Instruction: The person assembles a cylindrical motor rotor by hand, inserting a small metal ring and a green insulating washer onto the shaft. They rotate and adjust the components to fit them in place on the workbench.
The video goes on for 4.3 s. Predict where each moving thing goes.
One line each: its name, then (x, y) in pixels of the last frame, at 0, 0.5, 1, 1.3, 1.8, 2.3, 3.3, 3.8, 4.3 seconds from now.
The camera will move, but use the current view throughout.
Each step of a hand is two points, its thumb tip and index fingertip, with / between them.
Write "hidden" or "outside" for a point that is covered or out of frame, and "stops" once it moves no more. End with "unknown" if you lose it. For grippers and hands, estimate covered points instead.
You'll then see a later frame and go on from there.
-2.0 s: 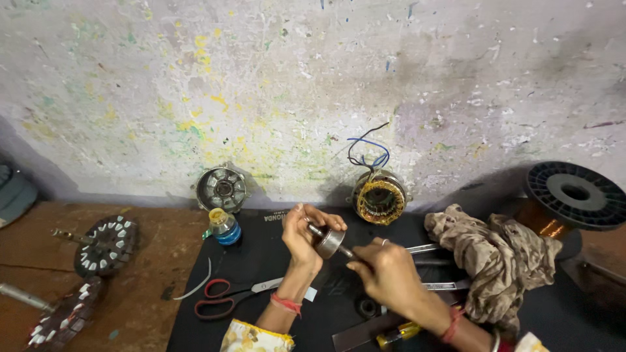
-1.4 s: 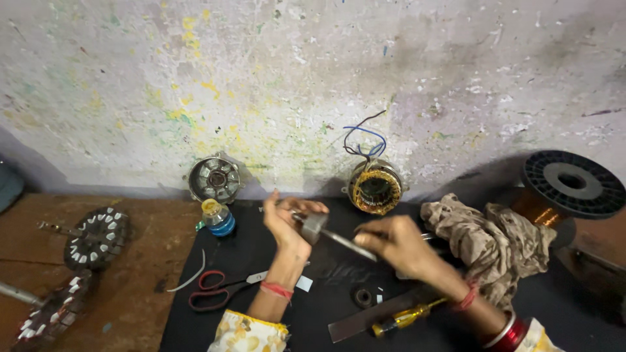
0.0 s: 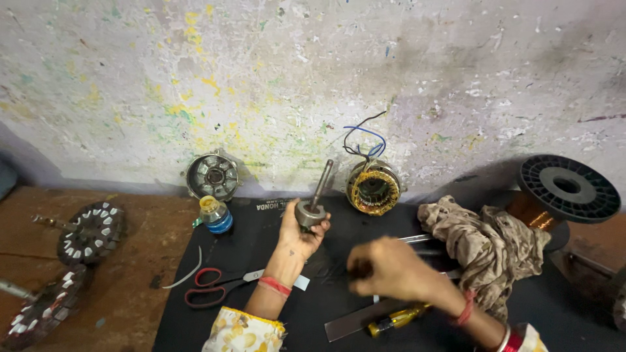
metal motor rotor with shaft: (311, 210) (328, 216) (326, 213) (326, 212) (330, 216) (341, 225) stops
small metal ring bearing: (360, 268) (391, 191) (386, 197) (383, 200) (368, 211) (355, 221) (353, 222) (348, 220) (348, 221)
left hand: (298, 198)/(320, 206) (316, 195)/(332, 213) (314, 193)/(329, 210) (313, 192)/(327, 206) (321, 196)/(331, 209) (331, 201)/(344, 218) (333, 205)/(350, 224) (330, 204)/(350, 223) (328, 204)/(349, 221)
right hand: (358, 290)/(358, 271) (393, 207)/(399, 175) (388, 212)/(391, 180) (387, 215)/(389, 183) (371, 228)/(374, 190) (356, 237)/(380, 181) (352, 247)/(369, 191) (368, 251)/(374, 187) (368, 249)/(373, 185)

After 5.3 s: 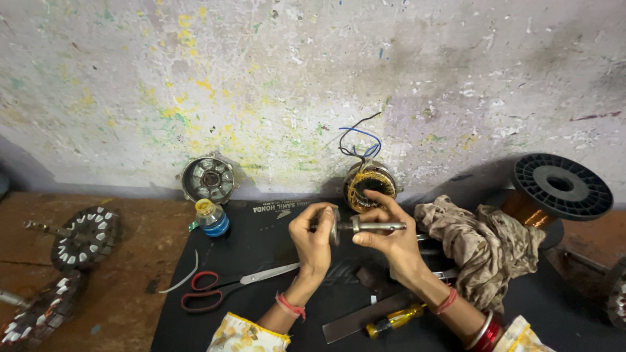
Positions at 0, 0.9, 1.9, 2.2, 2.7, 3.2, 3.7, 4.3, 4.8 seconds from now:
metal motor rotor with shaft: (335, 225) (331, 226) (296, 205) (308, 209) (310, 213) (333, 230) stops
small metal ring bearing: (355, 224) (352, 226) (394, 205) (374, 208) (374, 211) (354, 233) (351, 226) stops
left hand: (328, 209)/(335, 209) (329, 210)/(329, 206) (273, 191)/(292, 196) (294, 192)/(305, 196) (299, 198)/(306, 196) (330, 211)/(334, 214) (325, 208)/(328, 208) (323, 205)/(326, 207) (326, 210)/(329, 210)
right hand: (353, 239)/(363, 191) (354, 242)/(352, 217) (408, 212)/(392, 190) (375, 223)/(373, 197) (367, 224)/(369, 199) (351, 247)/(354, 221) (349, 242)/(356, 216) (342, 260)/(350, 226) (347, 239)/(352, 219)

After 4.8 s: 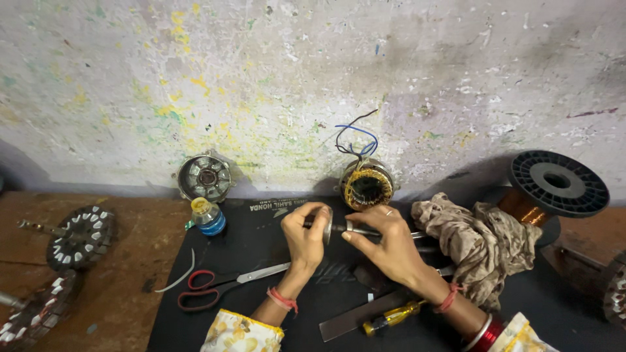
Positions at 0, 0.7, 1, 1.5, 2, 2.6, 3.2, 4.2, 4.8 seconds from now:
metal motor rotor with shaft: (328, 226) (326, 224) (330, 226) (330, 227) (330, 227) (294, 208) (302, 209) (296, 241) (291, 237)
small metal ring bearing: (349, 227) (347, 226) (349, 227) (351, 230) (351, 229) (381, 213) (379, 249) hidden (370, 257)
small green-backed sandpaper piece: (364, 276) (364, 276) (364, 276) (364, 276) (364, 276) (364, 276) (364, 276) (366, 276) (395, 231)
left hand: (324, 209)/(327, 209) (322, 208)/(324, 208) (326, 210)/(328, 209) (326, 210)/(328, 209) (327, 209)/(330, 212) (279, 191)/(291, 202) (281, 194)/(307, 202) (310, 223)/(297, 221) (370, 264)/(359, 242)
right hand: (345, 238)/(350, 218) (350, 233)/(349, 217) (351, 233)/(352, 221) (348, 244)/(349, 219) (351, 244)/(353, 211) (378, 225)/(378, 205) (384, 266)/(369, 241) (368, 290)/(363, 275) (396, 225)/(398, 221)

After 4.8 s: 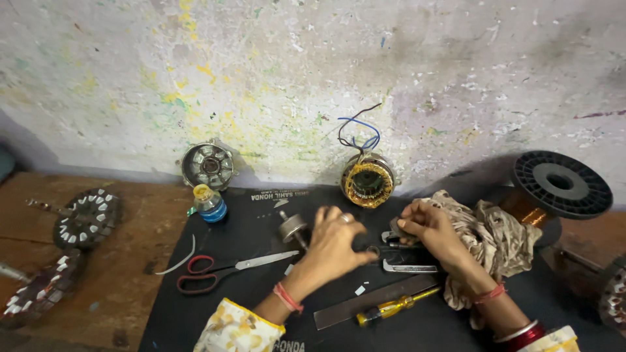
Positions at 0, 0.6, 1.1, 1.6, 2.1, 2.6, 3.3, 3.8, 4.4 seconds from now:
small metal ring bearing: (373, 252) (350, 238) stops
small green-backed sandpaper piece: (399, 227) (392, 234) (367, 239) (363, 239) (362, 242) (362, 242) (373, 230) (360, 246) hidden
left hand: (373, 259)/(362, 237) (355, 254)/(351, 216) (357, 249)/(351, 207) (357, 250)/(354, 206) (357, 250)/(354, 205) (358, 251)/(356, 207) (353, 252)/(344, 213) (354, 254)/(352, 209) (353, 253)/(350, 205)
right hand: (400, 222)/(402, 218) (391, 230)/(391, 227) (361, 232)/(366, 228) (359, 237)/(361, 229) (363, 243)/(360, 238) (364, 241)/(362, 237) (379, 230)/(379, 216) (361, 244)/(358, 236) (366, 246)/(355, 241)

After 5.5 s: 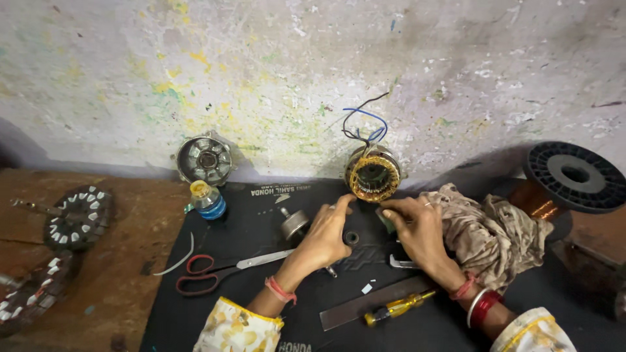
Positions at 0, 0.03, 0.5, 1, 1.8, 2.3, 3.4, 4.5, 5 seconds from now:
small metal ring bearing: (351, 238) (351, 238) (351, 238) (350, 235) (362, 216) (377, 219) (382, 213) (377, 217) (378, 218)
small green-backed sandpaper piece: (386, 221) (387, 221) (379, 222) (364, 238) hidden hidden hidden hidden hidden
left hand: (349, 247)/(352, 197) (351, 249)/(352, 199) (354, 253)/(352, 204) (353, 246)/(353, 197) (350, 209)/(357, 210) (353, 206)/(369, 219) (340, 195)/(372, 211) (360, 206)/(366, 210) (351, 200)/(374, 217)
right hand: (386, 214)/(385, 207) (386, 215)/(384, 207) (379, 219)/(377, 209) (367, 233)/(362, 227) (379, 224)/(383, 202) (371, 233)/(379, 205) (376, 229)/(383, 202) (372, 232)/(381, 204) (373, 234)/(380, 206)

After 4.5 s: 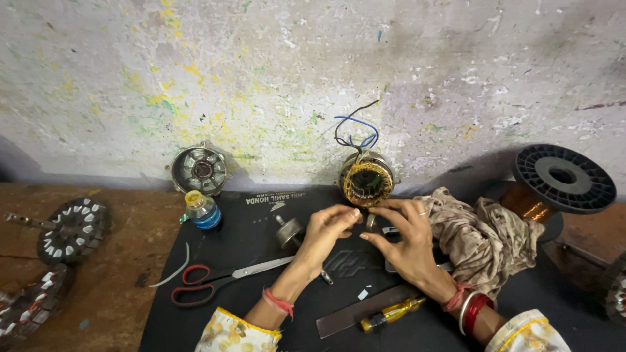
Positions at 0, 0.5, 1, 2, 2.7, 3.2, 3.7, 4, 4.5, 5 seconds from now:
left hand: (353, 211)/(360, 216) (345, 205)/(369, 222) (347, 208)/(371, 220) (348, 210)/(372, 224) (350, 213)/(373, 224) (329, 194)/(374, 222) (324, 194)/(373, 223) (321, 193)/(372, 222) (322, 195)/(371, 222) (326, 196)/(375, 223)

